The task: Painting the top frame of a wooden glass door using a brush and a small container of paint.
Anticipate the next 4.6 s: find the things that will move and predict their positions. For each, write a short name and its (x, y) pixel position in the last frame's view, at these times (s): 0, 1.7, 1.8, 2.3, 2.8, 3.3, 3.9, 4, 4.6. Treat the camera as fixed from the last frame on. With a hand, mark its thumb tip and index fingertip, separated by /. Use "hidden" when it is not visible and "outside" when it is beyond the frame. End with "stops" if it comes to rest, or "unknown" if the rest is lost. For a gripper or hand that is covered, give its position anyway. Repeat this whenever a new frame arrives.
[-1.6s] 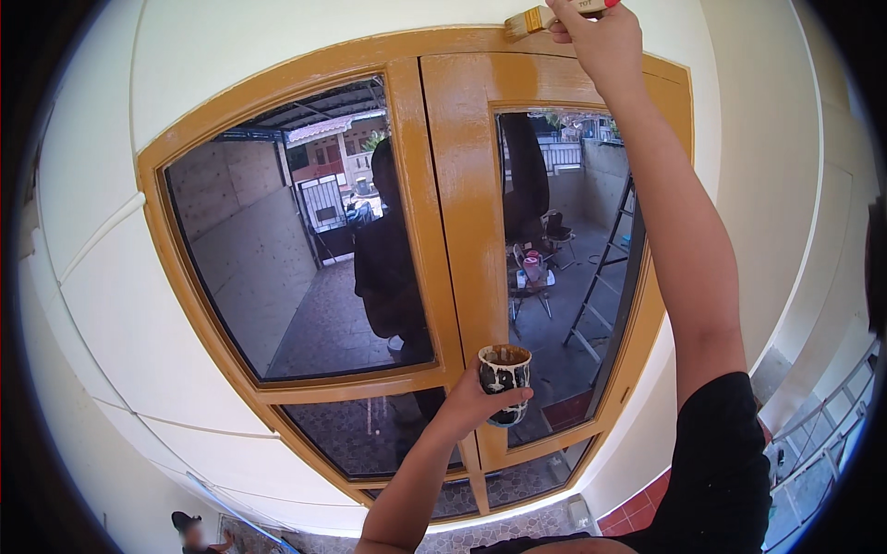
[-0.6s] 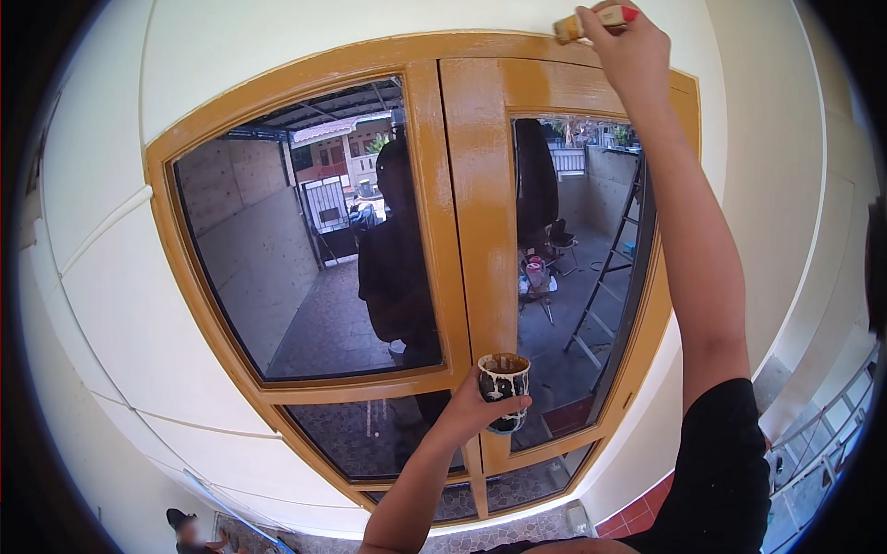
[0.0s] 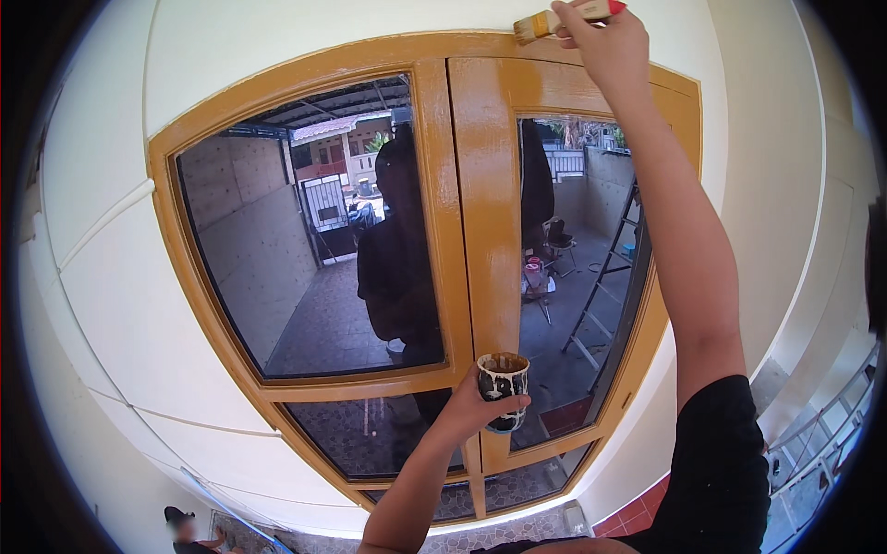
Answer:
wooden paintbrush with red tip: (563, 19) (623, 55) (613, 49) (593, 40) (633, 53) (640, 58) (655, 64) (656, 59) (560, 35)
small black paint cup: (503, 392) (520, 387) (518, 388) (514, 389) (512, 390) (516, 388) (524, 388) (524, 389) (504, 395)
left hand: (530, 400)/(504, 366) (547, 397)/(518, 365) (544, 396)/(515, 365) (540, 397)/(513, 365) (538, 397)/(510, 366) (543, 395)/(514, 366) (549, 397)/(522, 365) (549, 397)/(522, 366) (530, 402)/(505, 371)
right hand: (560, 10)/(569, 21) (611, 47)/(621, 51) (610, 41)/(618, 46) (589, 34)/(599, 43) (631, 48)/(634, 53) (635, 53)/(640, 58) (650, 56)/(654, 62) (651, 51)/(657, 56) (550, 25)/(562, 29)

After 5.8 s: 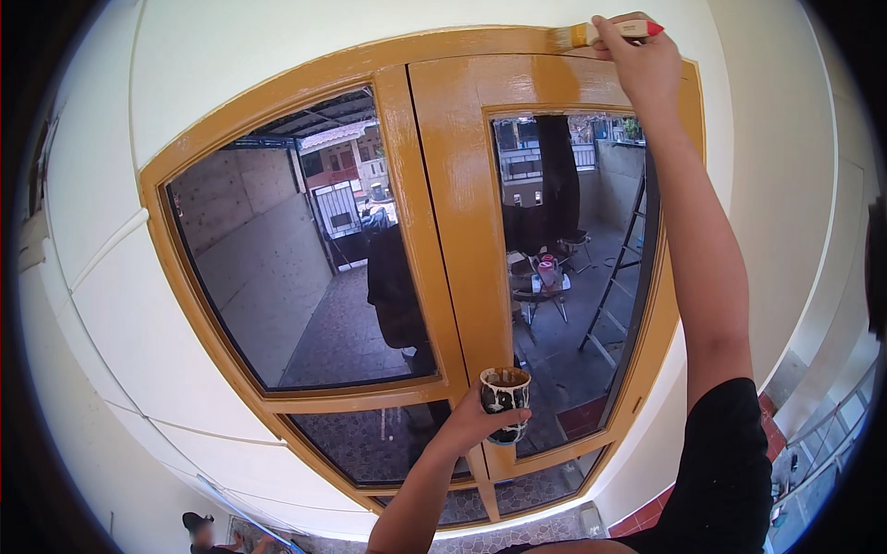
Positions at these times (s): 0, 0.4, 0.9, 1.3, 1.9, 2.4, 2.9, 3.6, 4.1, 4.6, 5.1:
wooden paintbrush with red tip: (604, 33) (531, 29) (540, 22) (555, 17) (574, 31) (525, 20) (621, 34) (563, 27) (647, 43) (568, 36) (601, 36)
right hand: (596, 23)/(605, 30) (507, 22)/(529, 31) (535, 10)/(547, 20) (549, 7)/(556, 17) (561, 18)/(577, 25) (515, 9)/(531, 17) (614, 23)/(628, 33) (559, 18)/(572, 27) (641, 34)/(652, 44) (551, 28)/(566, 34) (595, 28)/(607, 33)

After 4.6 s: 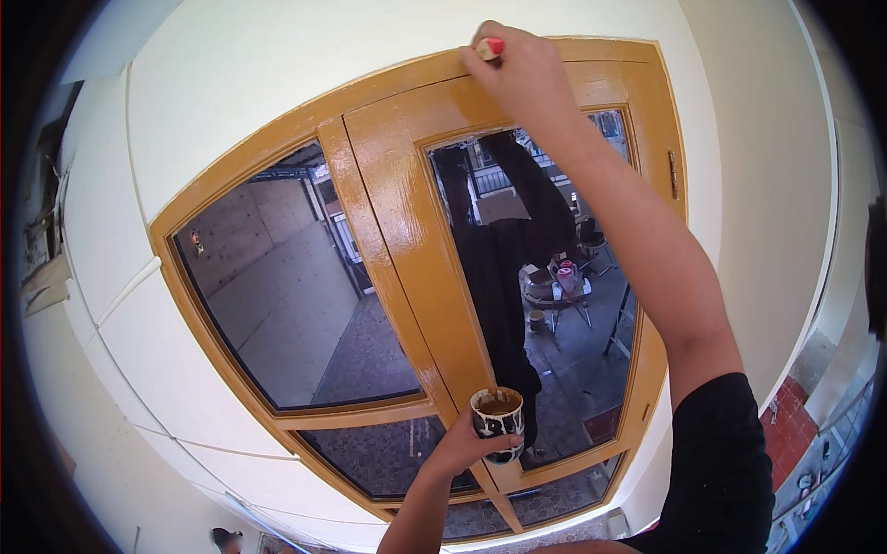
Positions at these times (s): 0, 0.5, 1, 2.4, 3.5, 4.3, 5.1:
wooden paintbrush with red tip: (486, 50) (529, 39) (598, 32) (534, 40) (473, 34) (523, 38) (444, 41)
small black paint cup: (498, 425) (492, 428) (483, 438) (498, 418) (477, 432) hidden (458, 443)
left hand: (521, 440)/(503, 400) (514, 442)/(495, 403) (505, 452)/(487, 415) (521, 433)/(502, 398) (498, 445)/(480, 406) unknown
right hand: (465, 47)/(486, 48) (519, 32)/(537, 34) (584, 21)/(596, 34) (524, 34)/(539, 40) (461, 25)/(477, 32) (509, 30)/(524, 37) (432, 32)/(449, 37)

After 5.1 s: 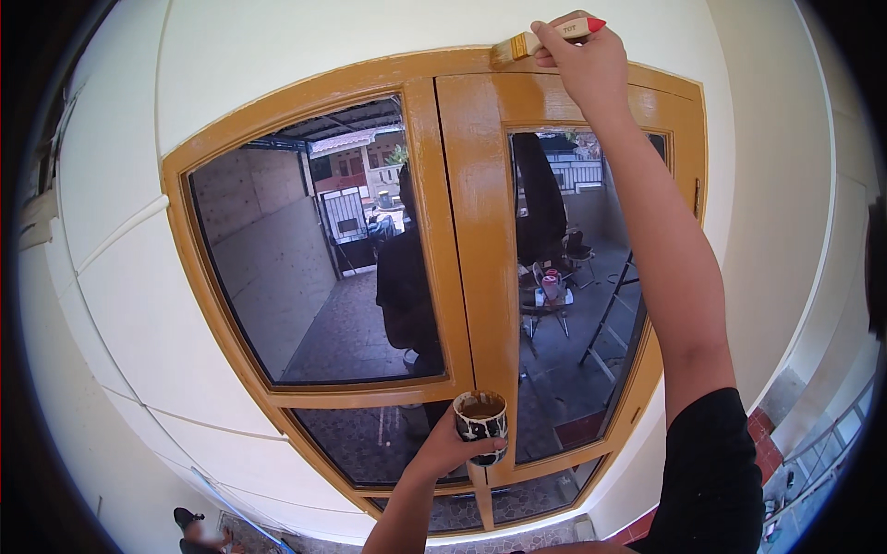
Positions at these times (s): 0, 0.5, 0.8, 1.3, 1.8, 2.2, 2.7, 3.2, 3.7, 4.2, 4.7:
wooden paintbrush with red tip: (543, 39) (550, 37) (571, 52) (527, 43) (553, 49) (551, 45) (553, 43) (525, 33) (537, 38) (630, 54) (587, 47)
small black paint cup: (481, 428) (492, 423) (492, 423) (492, 422) (491, 425) (496, 424) (486, 427) (481, 426) (495, 426) stops
left hand: (505, 443)/(484, 401) (514, 439)/(495, 398) (515, 437)/(495, 397) (514, 439)/(493, 396) (513, 441)/(491, 398) (518, 442)/(499, 399) (509, 443)/(488, 400) (505, 445)/(486, 400) (519, 442)/(498, 399) stops
right hand: (539, 27)/(546, 36) (550, 26)/(553, 36) (564, 42)/(575, 50) (507, 38)/(524, 42) (542, 38)/(557, 44) (538, 37)/(554, 41) (536, 40)/(554, 43) (518, 23)/(532, 32) (533, 30)/(543, 40) (623, 43)/(632, 51) (575, 38)/(585, 46)

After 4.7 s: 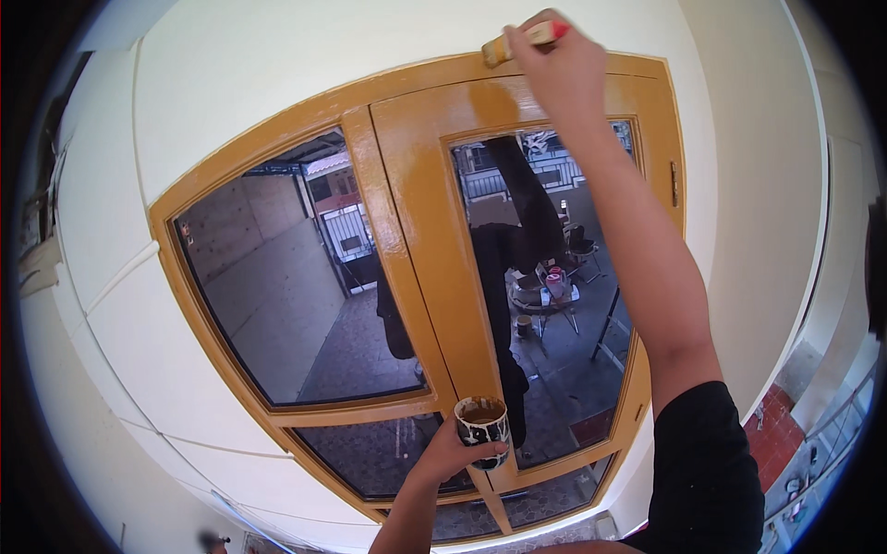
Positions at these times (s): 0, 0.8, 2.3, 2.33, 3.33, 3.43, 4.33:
wooden paintbrush with red tip: (523, 42) (506, 55) (609, 47) (617, 46) (489, 50) stops
small black paint cup: (482, 432) (492, 425) (502, 422) (503, 422) (479, 437) (478, 436) (470, 435)
left hand: (505, 446)/(487, 409) (514, 440)/(494, 401) (525, 438)/(506, 401) (524, 439)/(506, 402) (502, 452)/(484, 411) unknown
right hand: (506, 35)/(522, 41) (497, 53)/(506, 51) (608, 36)/(622, 45) (611, 34)/(623, 43) (480, 46)/(492, 42) (473, 42)/(487, 40) (473, 44)/(489, 45)

